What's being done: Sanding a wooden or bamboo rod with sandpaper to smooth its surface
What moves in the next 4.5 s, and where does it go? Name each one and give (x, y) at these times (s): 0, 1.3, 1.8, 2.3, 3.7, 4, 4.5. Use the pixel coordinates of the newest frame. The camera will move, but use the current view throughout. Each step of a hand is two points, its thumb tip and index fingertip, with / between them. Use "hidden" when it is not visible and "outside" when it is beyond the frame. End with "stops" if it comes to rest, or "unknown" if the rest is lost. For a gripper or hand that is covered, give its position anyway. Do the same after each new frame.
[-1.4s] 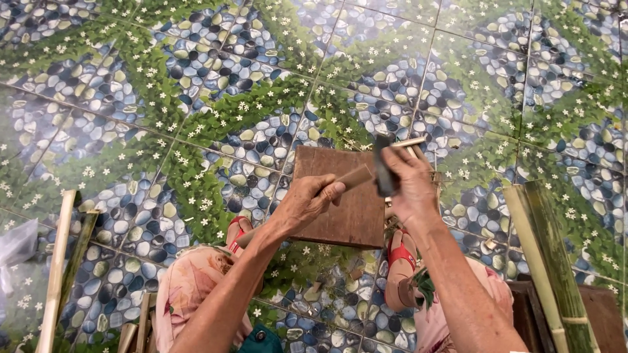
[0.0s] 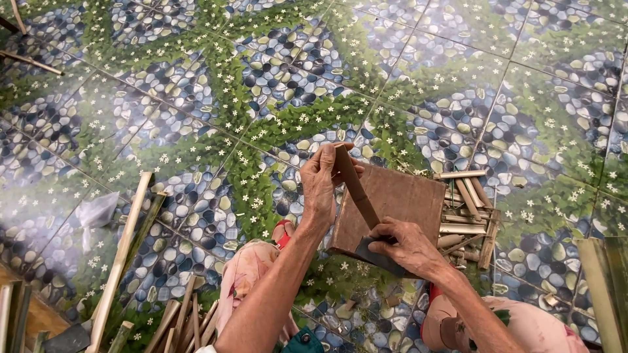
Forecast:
flat brown bamboo strip: (361, 198) (342, 164) (338, 166) (373, 158) (377, 199) stops
dark folded sandpaper: (381, 256) (410, 200) (404, 198) (441, 182) (447, 186) (445, 187) (452, 193)
left hand: (328, 146)/(348, 147) (342, 158)/(345, 155) (333, 159)/(337, 160) (380, 176)/(382, 182) (397, 204)/(398, 182) (390, 197)/(396, 183) (388, 199)/(397, 192)
right hand: (368, 245)/(373, 247) (413, 188)/(416, 185) (407, 188)/(413, 181) (449, 170)/(449, 170) (466, 175)/(466, 173) stops

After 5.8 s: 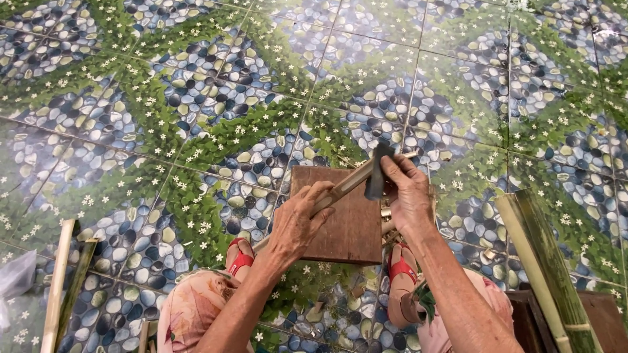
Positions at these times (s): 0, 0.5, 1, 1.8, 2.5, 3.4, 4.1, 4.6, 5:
dark folded sandpaper: (378, 171) (376, 174) (385, 177) (391, 171) (373, 175) (375, 182) (375, 190) (367, 189) (366, 181)
left hand: (331, 205)/(332, 187) (326, 200)/(332, 190) (329, 197)/(333, 202) (329, 200)/(330, 220) (338, 208)/(339, 207) (331, 208)/(331, 206) (325, 203)/(317, 218) (326, 207)/(322, 217) (329, 205)/(327, 209)
right hand: (387, 161)/(387, 160) (391, 164)/(390, 161) (396, 159)/(395, 156) (402, 157)/(403, 160) (374, 164)/(379, 162) (379, 168)/(379, 168) (374, 174)/(375, 174) (362, 174)/(366, 176) (367, 169)/(371, 168)

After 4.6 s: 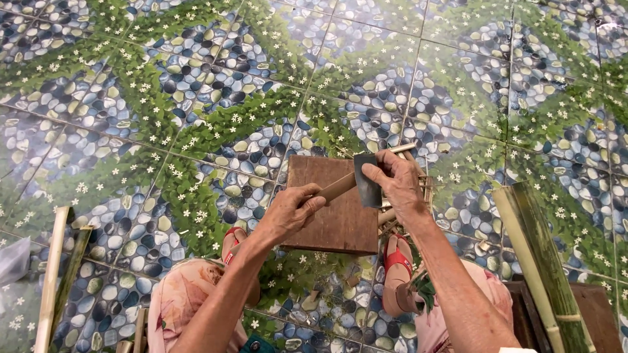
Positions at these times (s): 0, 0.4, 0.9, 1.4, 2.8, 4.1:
flat brown bamboo strip: (306, 204) (307, 205) (309, 204) (295, 180) (310, 193) (314, 196)
dark folded sandpaper: (367, 179) (366, 172) (365, 171) (369, 174) (388, 168) (387, 173)
left hand: (325, 197)/(321, 208) (328, 195)/(326, 200) (326, 193)/(327, 198) (299, 166)/(303, 165) (320, 200)/(315, 188) (326, 194)/(330, 181)
right hand: (363, 165)/(366, 167) (368, 159)/(371, 159) (367, 156)/(371, 155) (373, 158)/(374, 157) (385, 151)/(388, 143) (391, 155)/(387, 153)

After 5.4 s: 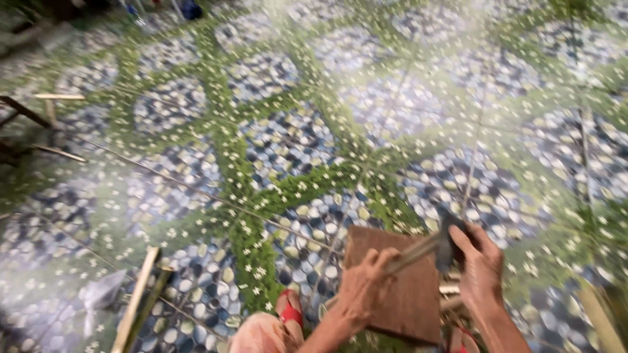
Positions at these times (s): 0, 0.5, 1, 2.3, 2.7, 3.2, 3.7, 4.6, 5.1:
flat brown bamboo strip: (381, 272) (395, 273) (388, 276) (369, 291) (370, 291) (376, 292) (381, 293) (380, 295) (383, 288)
dark folded sandpaper: (446, 239) (455, 245) (447, 246) (436, 253) (443, 258) (448, 263) (449, 264) (443, 258) (449, 259)
left hand: (392, 269)/(395, 255) (400, 281)/(405, 256) (392, 279)/(398, 258) (381, 282)/(381, 301) (386, 287)/(383, 297) (390, 292)/(382, 298) (395, 294)/(384, 302) (396, 290)/(389, 303) (396, 288)/(384, 289)
right hand: (458, 233)/(458, 223) (464, 234)/(466, 227) (456, 236)/(457, 229) (444, 236)/(442, 231) (445, 241)/(446, 238) (457, 244)/(457, 245) (455, 242)/(454, 242) (452, 240)/(451, 243) (460, 239)/(456, 236)

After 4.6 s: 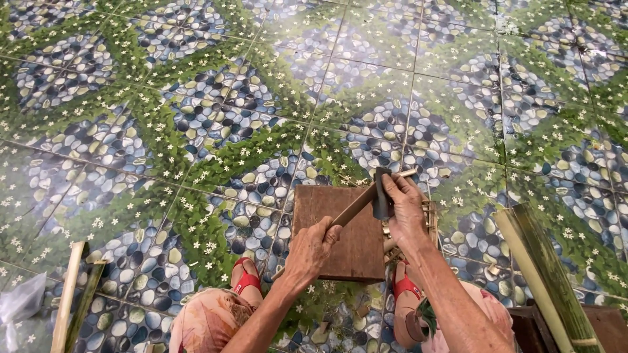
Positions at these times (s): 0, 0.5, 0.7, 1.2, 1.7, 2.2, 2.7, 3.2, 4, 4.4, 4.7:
flat brown bamboo strip: (326, 232) (328, 226) (326, 229) (328, 230) (327, 227) (323, 222) (320, 224) (319, 222) (321, 225) (319, 218) (318, 210)
left hand: (339, 225)/(334, 239) (340, 225)/(330, 227) (339, 224)/(334, 232) (344, 235)/(336, 223) (334, 219)/(333, 234) (332, 223)/(323, 224) (331, 223)/(322, 227) (328, 224)/(321, 226) (331, 225)/(323, 227) (318, 226)/(331, 198) (316, 218)/(330, 188)

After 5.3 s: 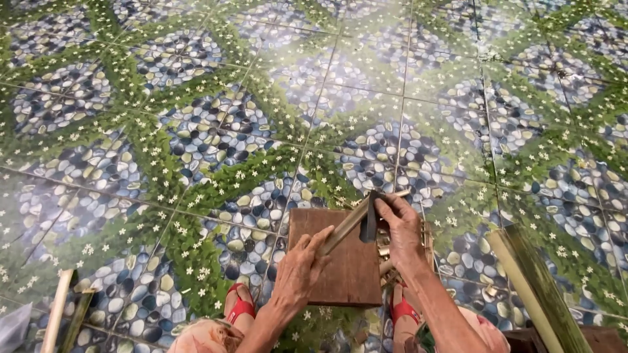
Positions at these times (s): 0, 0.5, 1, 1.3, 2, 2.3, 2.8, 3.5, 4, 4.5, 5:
flat brown bamboo strip: (322, 250) (323, 257) (320, 249) (311, 251) (308, 244) (308, 241) (298, 238) (294, 246) (267, 225) (306, 216) (299, 247)
dark folded sandpaper: (370, 217) (358, 211) (385, 205) (367, 220) (369, 228) (363, 225) (364, 239) (368, 235) (345, 250) (351, 253) (377, 244)
left hand: (327, 259)/(330, 225) (329, 251)/(333, 229) (327, 253)/(328, 239) (317, 251)/(320, 240) (306, 243)/(311, 240) (311, 242)/(314, 227) (302, 241)/(310, 226) (310, 247)/(310, 230) (269, 221)/(257, 211) (289, 232)/(289, 225) (303, 253)/(313, 246)
right hand: (377, 206)/(376, 198) (355, 218)/(366, 187) (397, 196)/(401, 191) (379, 207)/(376, 202) (386, 203)/(384, 204) (388, 207)/(381, 203) (373, 221)/(370, 217) (364, 212)/(366, 216) (335, 233)/(334, 232) (336, 236)/(339, 242) (364, 220)/(361, 222)

